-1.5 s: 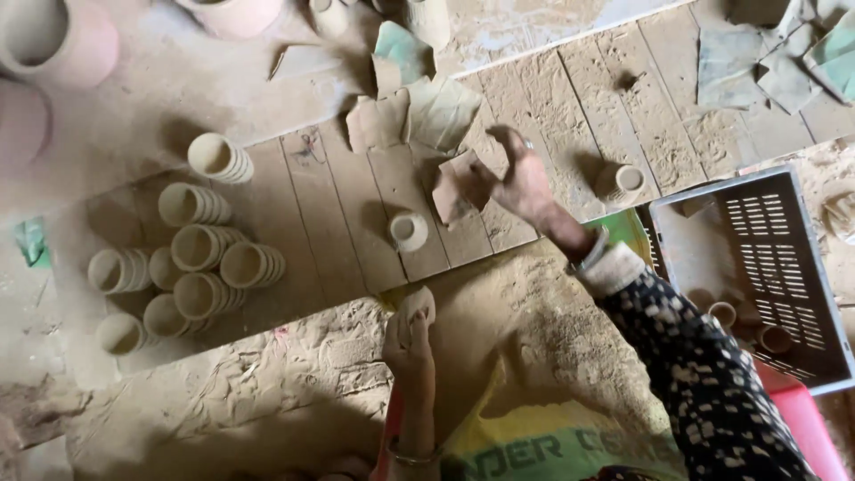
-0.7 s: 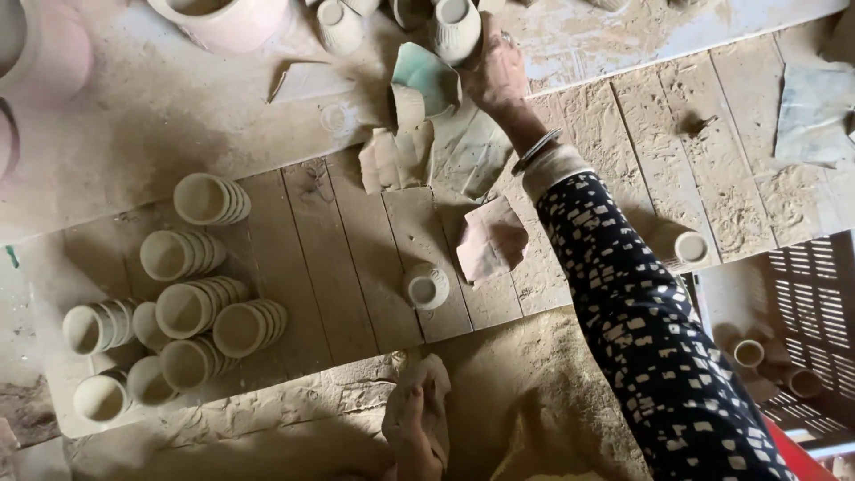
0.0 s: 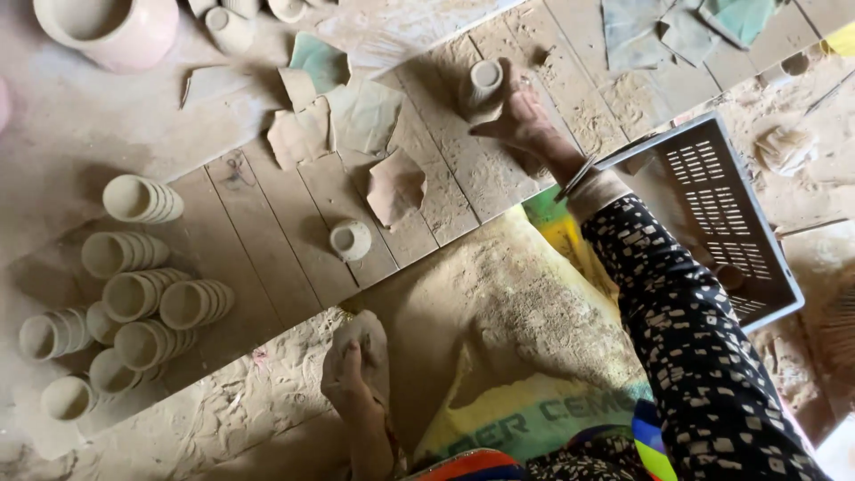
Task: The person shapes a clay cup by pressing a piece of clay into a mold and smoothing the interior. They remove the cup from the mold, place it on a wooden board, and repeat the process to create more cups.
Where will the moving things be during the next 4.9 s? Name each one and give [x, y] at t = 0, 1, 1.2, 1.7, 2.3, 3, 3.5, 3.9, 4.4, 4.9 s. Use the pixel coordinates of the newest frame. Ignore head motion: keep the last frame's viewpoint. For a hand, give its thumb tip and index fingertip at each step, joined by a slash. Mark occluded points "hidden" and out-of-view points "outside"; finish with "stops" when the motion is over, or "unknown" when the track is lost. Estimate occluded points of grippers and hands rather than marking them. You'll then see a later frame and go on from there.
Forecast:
worn sandpaper sheet: [361, 350] [375, 350] [384, 349] [383, 348] [383, 348] [383, 341] stops
ribbed clay cup: [485, 81] [607, 104] stops
ribbed clay cup: [478, 96] [490, 77] [495, 77] [490, 130] [498, 208] [501, 157] [519, 215] [452, 229] [444, 208] [455, 152]
ribbed clay cup: hidden [488, 91] [488, 96] [486, 112] [483, 180] [479, 158] [484, 161] [484, 161] [484, 161] [465, 163]
left hand: [352, 345]/[350, 336] [355, 340]/[360, 326] [370, 341]/[369, 328] [366, 336]/[368, 321] [366, 335]/[370, 321] [367, 330]/[375, 318] [368, 326]/[372, 313] [369, 324]/[370, 307] [369, 323]/[376, 311] [368, 324]/[373, 314]
right hand: [467, 130]/[498, 56] [527, 88]/[550, 44] [488, 103]/[517, 52] [477, 140]/[510, 90] [485, 231]/[525, 173] [491, 190]/[496, 140] [544, 182]/[474, 210] [456, 231]/[447, 215] [436, 232]/[454, 186] [446, 171]/[462, 128]

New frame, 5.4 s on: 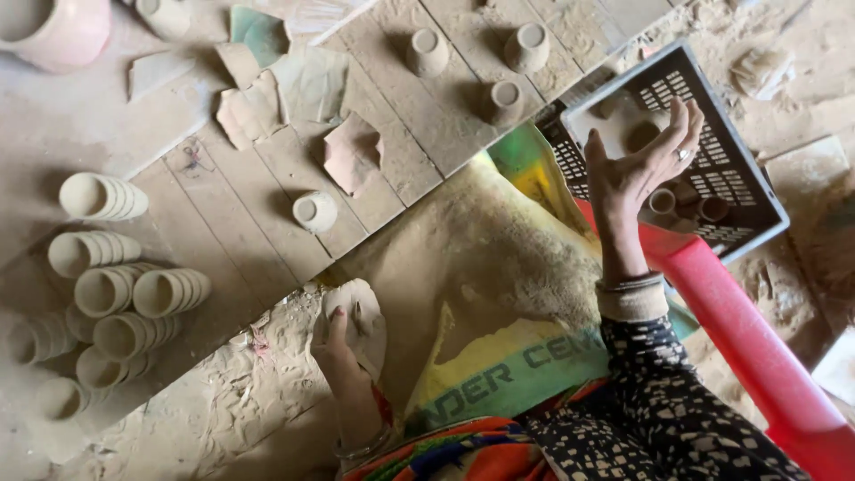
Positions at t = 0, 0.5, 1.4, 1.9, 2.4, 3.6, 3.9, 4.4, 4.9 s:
ribbed clay cup: [502, 102] [502, 102] [532, 101] hidden hidden hidden hidden hidden hidden
ribbed clay cup: [528, 48] [527, 40] [540, 90] hidden hidden hidden hidden hidden hidden
left hand: [338, 309]/[341, 295] [339, 315]/[342, 305] [343, 316]/[343, 300] [349, 307]/[352, 296] [357, 314]/[357, 303] [358, 313]/[357, 299] [345, 318]/[344, 304] [340, 314]/[340, 303] [340, 312]/[340, 301]
right hand: [592, 123]/[653, 92] [522, 61]/[551, 10] [532, 112]/[553, 78] [474, 81]/[508, 30] unknown

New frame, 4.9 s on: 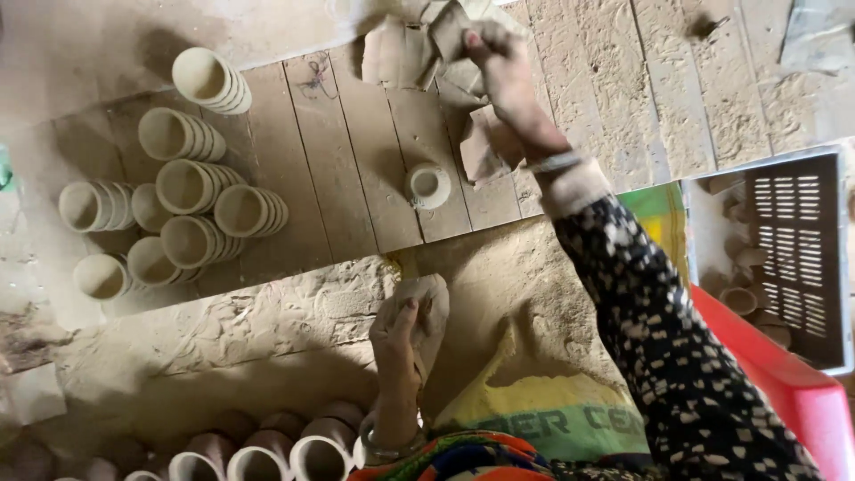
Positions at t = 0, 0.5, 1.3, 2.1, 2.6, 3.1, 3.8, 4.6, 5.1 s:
worn sandpaper sheet: [426, 315] [421, 310] [477, 366] outside outside [709, 462] outside outside outside
patterned clay cup: [481, 43] [537, 188] [657, 378] hidden hidden [784, 454] [763, 469] outside outside
left hand: [411, 305]/[412, 293] [411, 295]/[413, 278] [459, 366]/[458, 334] outside outside [686, 433]/[704, 380] outside/[765, 425] outside outside
right hand: [468, 43]/[459, 33] [558, 191]/[532, 163] [688, 310]/[611, 367] [739, 468]/[732, 438] outside/[776, 477] [831, 471]/[777, 420] outside/[802, 454] [717, 448]/[708, 432] outside

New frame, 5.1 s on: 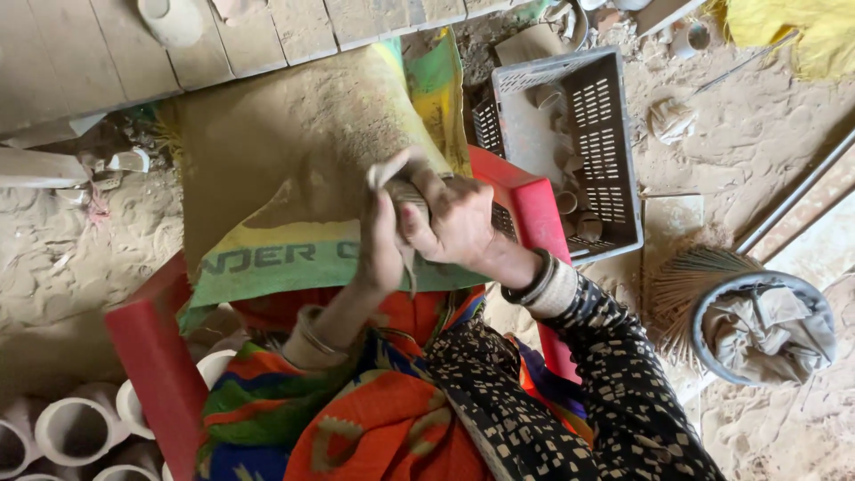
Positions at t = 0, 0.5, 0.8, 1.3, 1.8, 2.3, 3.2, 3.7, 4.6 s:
worn sandpaper sheet: [391, 194] [368, 177] [394, 219] [396, 217] [405, 224] [414, 227] [411, 208] [403, 210] [401, 276]
patterned clay cup: [412, 207] [425, 195] [419, 207] [423, 226] [427, 231] [437, 238] [422, 211] [413, 219] [393, 237]
left hand: [380, 199]/[401, 159] [356, 195]/[375, 141] [373, 207]/[409, 171] [414, 239]/[418, 184] [392, 247]/[407, 176] [430, 242]/[429, 195] [389, 188]/[401, 141] [392, 208]/[405, 164] [412, 223]/[442, 179]
right hand: [401, 206]/[410, 185] [443, 162]/[417, 167] [430, 172]/[407, 176] [413, 205]/[409, 203] [418, 195]/[404, 200] [410, 224]/[404, 205] [423, 187]/[420, 187] [413, 201]/[412, 196] [401, 227]/[415, 200]

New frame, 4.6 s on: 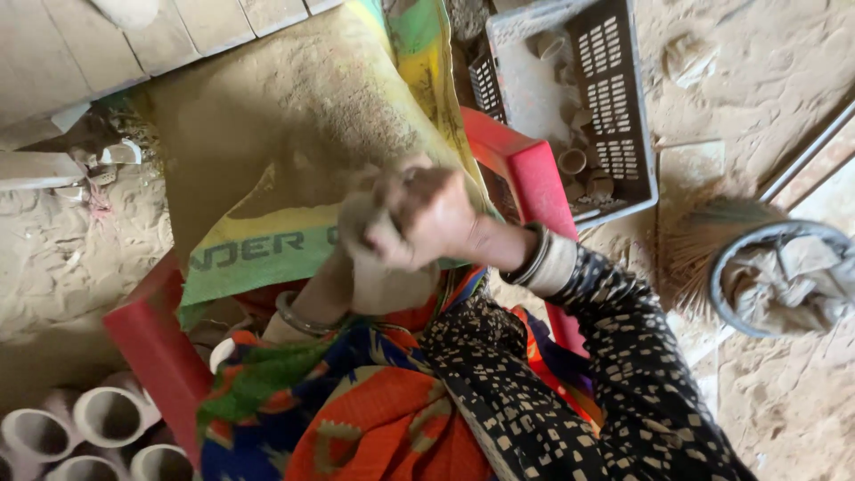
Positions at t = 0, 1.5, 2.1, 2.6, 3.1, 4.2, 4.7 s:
worn sandpaper sheet: [381, 267] hidden [389, 214] [372, 261] [373, 265] [358, 205] [362, 210]
patterned clay cup: [371, 224] hidden hidden [383, 219] [381, 232] [439, 168] [443, 153]
left hand: [388, 209]/[415, 160] [397, 226]/[388, 165] [398, 233]/[378, 159] [397, 205]/[381, 164] [357, 176]/[393, 157] [309, 162]/[328, 159] [335, 194]/[335, 174]
right hand: [378, 214]/[392, 183] [408, 184]/[413, 191] [395, 196]/[385, 193] [388, 214]/[386, 185] [383, 223]/[385, 203] [448, 115]/[407, 145] [451, 103]/[404, 147]

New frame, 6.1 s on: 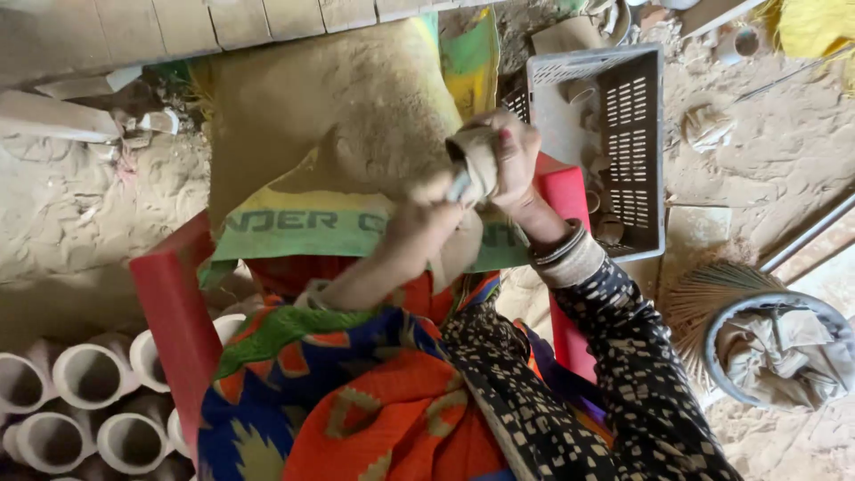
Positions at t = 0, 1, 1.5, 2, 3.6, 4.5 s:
worn sandpaper sheet: [454, 240] [262, 157] [159, 0] [261, 77] [230, 115] [233, 138]
patterned clay cup: [477, 160] [212, 17] [270, 16] [306, 15] [246, 63] [243, 71]
left hand: [453, 206]/[475, 180] [201, 116]/[177, 93] outside [254, 45]/[272, 21] [215, 90]/[226, 77] [218, 108]/[217, 96]
right hand: [502, 124]/[462, 130] [359, 238]/[355, 220] unknown

